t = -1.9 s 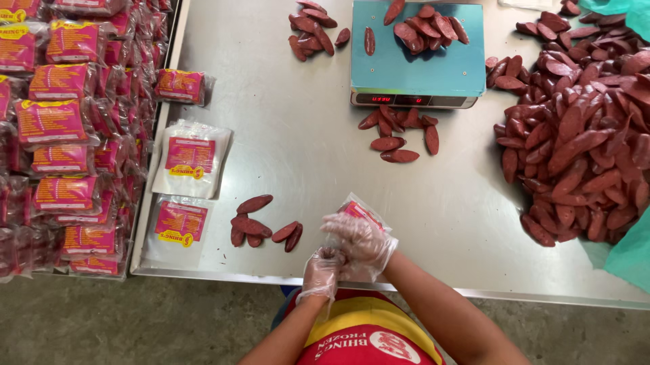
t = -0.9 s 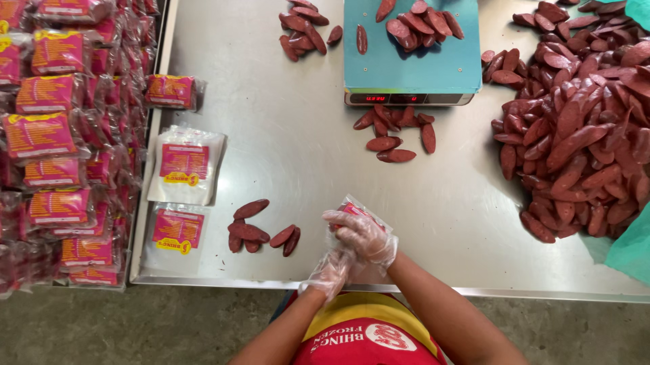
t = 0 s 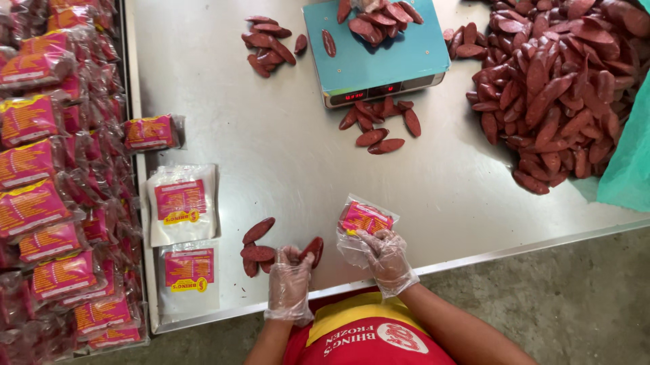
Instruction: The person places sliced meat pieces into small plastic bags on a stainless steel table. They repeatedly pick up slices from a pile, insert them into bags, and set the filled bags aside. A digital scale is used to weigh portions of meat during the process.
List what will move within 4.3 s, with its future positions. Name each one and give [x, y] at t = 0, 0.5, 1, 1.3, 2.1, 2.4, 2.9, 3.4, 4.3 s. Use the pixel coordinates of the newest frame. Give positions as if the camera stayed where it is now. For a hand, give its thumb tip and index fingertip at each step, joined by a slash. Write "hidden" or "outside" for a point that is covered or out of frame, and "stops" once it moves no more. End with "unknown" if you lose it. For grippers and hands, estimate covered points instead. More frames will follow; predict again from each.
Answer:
red meat slice: [317, 255] [317, 255] [324, 252] [331, 254] hidden hidden hidden hidden hidden
red meat slice: [267, 266] [267, 266] [267, 266] [267, 266] [267, 266] [276, 270] [291, 278] hidden hidden
red meat slice: [258, 253] [258, 253] [258, 253] [258, 253] [258, 253] [269, 256] [298, 256] [298, 256] [315, 262]
left hand: [311, 257]/[303, 253] [353, 242]/[350, 241] [324, 262]/[315, 246] [324, 259]/[323, 250] [338, 244]/[332, 242] [283, 267]/[273, 272] [293, 285]/[283, 288] [365, 255]/[358, 252] [304, 267]/[320, 253]
right hand: [363, 248]/[360, 233] [360, 251]/[355, 238] [365, 254]/[359, 228] [365, 248]/[355, 232] [365, 249]/[356, 235] [373, 250]/[362, 232] [375, 260]/[379, 231] [373, 259]/[367, 244] [370, 265]/[374, 242]

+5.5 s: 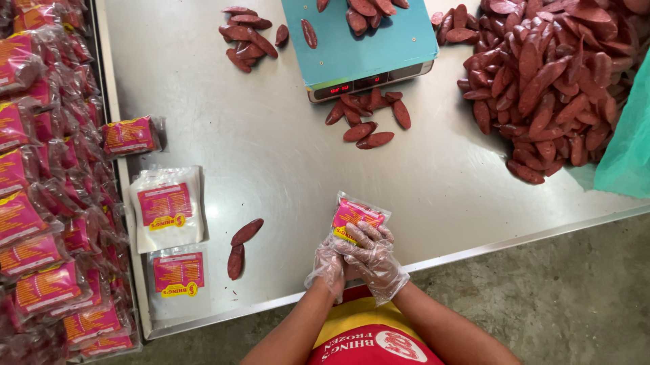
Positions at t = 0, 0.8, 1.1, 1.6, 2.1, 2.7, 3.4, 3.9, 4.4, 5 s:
plastic bag with pink label: [359, 221] [359, 226] [359, 228] [360, 223] [360, 226] [355, 227] [354, 224] [354, 224] [356, 222] [355, 244]
red meat slice: [236, 262] [250, 266] [255, 267] hidden hidden hidden hidden hidden hidden hidden
red meat slice: [247, 231] [247, 231] [247, 231] [247, 231] [255, 234] [311, 264] hidden hidden hidden hidden
left hand: [341, 233]/[350, 227] [258, 254]/[247, 244] [257, 276]/[253, 267] [351, 245]/[352, 242] [270, 242]/[264, 227] [298, 268]/[306, 259] [363, 263]/[360, 252] [333, 250]/[324, 240] [336, 241]/[340, 222] [335, 235]/[342, 225]
right hand: [349, 257]/[338, 244] [352, 252]/[349, 239] [359, 253]/[362, 229] [358, 257]/[353, 241] [365, 262]/[356, 239] [359, 260]/[355, 245] [357, 267]/[351, 248] [348, 269]/[356, 242] [359, 255]/[363, 234] [371, 252]/[363, 242]

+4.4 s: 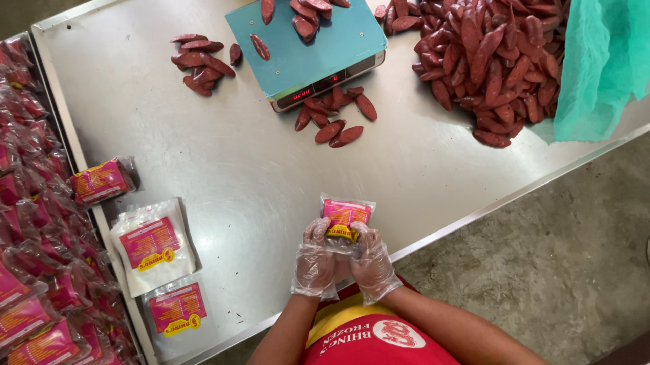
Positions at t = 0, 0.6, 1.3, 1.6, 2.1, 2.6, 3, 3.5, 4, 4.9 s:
plastic bag with pink label: [345, 219] [348, 241] [379, 225] [387, 209] [401, 235] [377, 232] [370, 239] [369, 235] [378, 229] [184, 240]
left hand: [330, 241]/[329, 222] [327, 235]/[332, 224] [378, 218]/[380, 221] [371, 220]/[369, 229] [371, 212]/[375, 213] [364, 223]/[369, 215] [354, 242]/[356, 240] [355, 228]/[352, 227] [370, 234]/[364, 226] [198, 253]/[189, 244]
right hand: [355, 250]/[354, 228] [365, 243]/[355, 236] [396, 175]/[391, 165] [397, 185]/[365, 189] [398, 202]/[373, 238] [367, 207]/[366, 207] [384, 242]/[375, 242] [365, 217]/[362, 215] [381, 239]/[364, 222] [256, 243]/[259, 223]

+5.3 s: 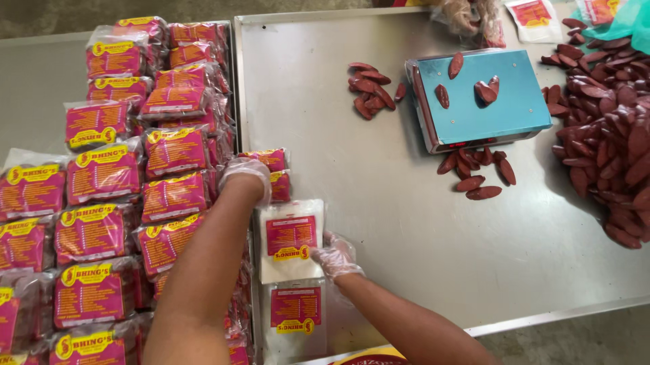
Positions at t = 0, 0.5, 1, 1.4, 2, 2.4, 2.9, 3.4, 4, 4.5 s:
plastic bag with pink label: [296, 314] [296, 314] [302, 309] [299, 313] [413, 267] [492, 273] [497, 264] [528, 255] [473, 221] [458, 238]
stack of empty labeled bags: [291, 239] [290, 233] [358, 238] [355, 247] stops
bunch of red meat slices: [477, 172] [477, 172] [477, 172] [477, 172] [477, 172] [476, 174] [480, 169] [473, 224] [472, 273] [472, 273]
left hand: [266, 197]/[256, 178] [275, 178]/[265, 162] [305, 296]/[287, 272] [296, 300]/[292, 291] [414, 243]/[410, 233] [481, 164]/[459, 145] [509, 155]/[493, 149] [493, 266]/[485, 254] [456, 219]/[443, 219] [436, 247]/[441, 244]
right hand: [308, 250]/[318, 232] [295, 232]/[304, 224] [371, 240]/[372, 230] [364, 248]/[386, 221] [416, 288]/[410, 274] [506, 292]/[501, 286] [514, 279]/[508, 275] [544, 270]/[536, 267] [481, 237]/[472, 228] [470, 254]/[462, 253]

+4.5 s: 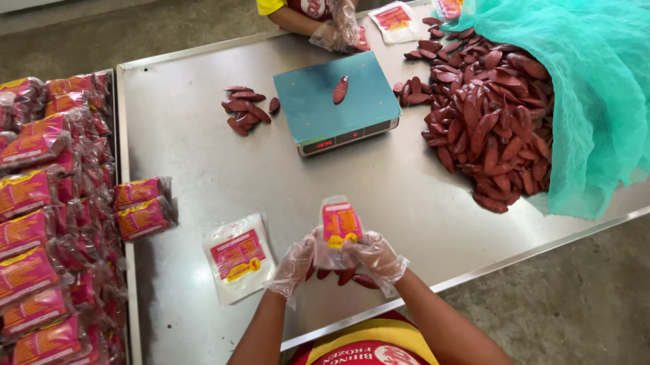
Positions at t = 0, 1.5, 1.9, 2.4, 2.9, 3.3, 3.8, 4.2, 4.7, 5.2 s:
plastic bag with pink label: [340, 228] [352, 217] [370, 225] [398, 230] [401, 221] [404, 217] [396, 215] stops
red meat slice: hidden hidden hidden [351, 245] [351, 245] [351, 245] [351, 245] [351, 245] [362, 236] [367, 270]
left hand: [318, 241]/[329, 236] [338, 237]/[340, 230] [363, 224]/[367, 225] [342, 218]/[351, 239] [397, 266]/[392, 274] [409, 266]/[401, 253] [404, 236]/[397, 239] [387, 228]/[382, 226] [378, 239]/[365, 230] [350, 252]/[349, 244]
right hand: [347, 241]/[343, 241] [353, 238]/[364, 231] [388, 223]/[378, 220] [412, 250]/[396, 237] [410, 235]/[404, 222] [415, 229]/[410, 220] [407, 236]/[400, 223] [411, 232]/[404, 221] [419, 228]/[408, 215] [408, 234]/[404, 214]

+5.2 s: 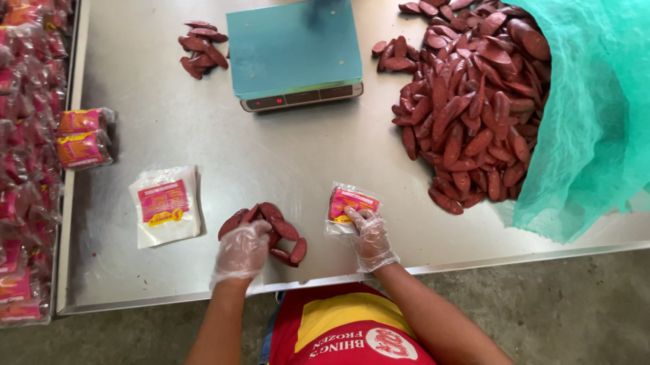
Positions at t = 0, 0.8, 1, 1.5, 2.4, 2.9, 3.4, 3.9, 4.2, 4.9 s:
plastic bag with pink label: [352, 209] [350, 212] [350, 210] [351, 211] [359, 216] [365, 215] [375, 214] [377, 215] [383, 224] [373, 227]
red meat slice: [284, 229] [339, 251] [342, 238] hidden hidden hidden hidden hidden hidden hidden
red meat slice: [269, 247] [269, 247] [269, 247] [269, 247] [283, 238] [345, 247] [344, 243] hidden hidden hidden
left hand: [266, 237]/[271, 229] [333, 260]/[333, 259] [338, 248]/[339, 248] [342, 238]/[338, 236] [293, 246]/[282, 233] [347, 253]/[341, 251] [354, 249]/[352, 241] [370, 247]/[375, 242] [366, 253]/[375, 256] [362, 236]/[361, 237]
right hand: [349, 231]/[348, 210] [354, 233]/[341, 211] [353, 235]/[342, 216] [347, 244]/[339, 228] [366, 233]/[360, 211] [372, 243]/[365, 222] [375, 244]/[370, 224] [375, 255]/[368, 235] [368, 264]/[359, 249] [381, 244]/[375, 238]

